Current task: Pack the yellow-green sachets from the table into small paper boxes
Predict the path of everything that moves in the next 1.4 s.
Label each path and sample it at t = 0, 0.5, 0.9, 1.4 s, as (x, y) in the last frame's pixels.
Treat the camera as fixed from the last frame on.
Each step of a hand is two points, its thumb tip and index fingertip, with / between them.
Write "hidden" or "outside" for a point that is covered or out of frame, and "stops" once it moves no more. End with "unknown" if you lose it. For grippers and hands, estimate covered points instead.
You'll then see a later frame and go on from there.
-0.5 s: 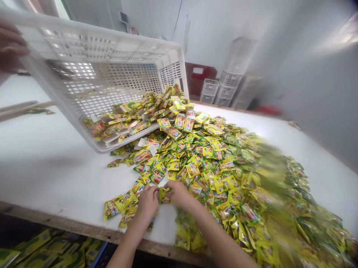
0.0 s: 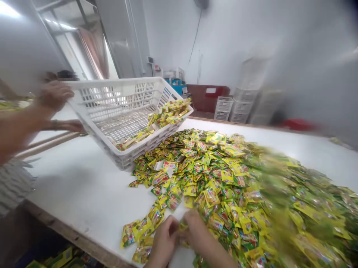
bunch of yellow-green sachets: (182, 232) (191, 221) (194, 226) (188, 245)
left hand: (177, 232)/(178, 232) (167, 181)/(164, 183) (192, 228)/(192, 227) unknown
right hand: (184, 233)/(183, 225) (189, 222)/(190, 217) (199, 217)/(197, 219) (191, 242)/(192, 245)

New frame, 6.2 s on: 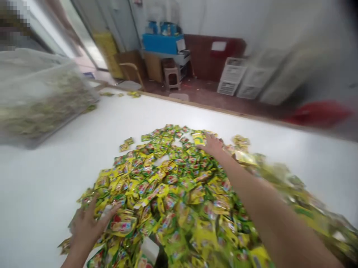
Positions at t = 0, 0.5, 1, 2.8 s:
bunch of flattened yellow paper boxes: (123, 222) outside outside hidden
right hand: (199, 147)/(206, 135) (234, 159)/(234, 155) unknown

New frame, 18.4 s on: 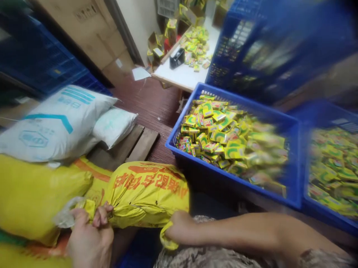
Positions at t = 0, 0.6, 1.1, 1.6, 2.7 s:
yellow woven sack with red lettering: (148, 194) (169, 214) (163, 206) (165, 203) (168, 202)
left hand: (83, 205)/(92, 222) (119, 222)/(126, 234) (164, 200)/(154, 198) (164, 198)/(155, 194) (171, 198)/(158, 195)
right hand: (169, 234)/(171, 232) (192, 260)/(181, 229) (176, 226)/(175, 201) (176, 212)/(174, 196) (179, 218)/(176, 202)

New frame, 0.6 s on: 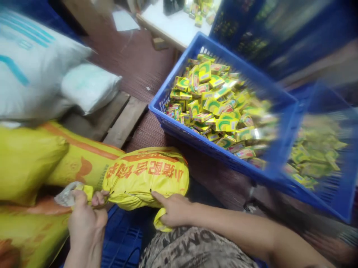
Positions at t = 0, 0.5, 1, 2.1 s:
yellow woven sack with red lettering: (145, 180) (142, 173) (144, 171) (148, 170)
left hand: (82, 186)/(93, 197) (143, 168)/(132, 165) (144, 166)/(133, 162) (151, 167)/(137, 163)
right hand: (165, 219)/(158, 194) (154, 191)/(155, 170) (155, 179)/(155, 165) (158, 184)/(156, 171)

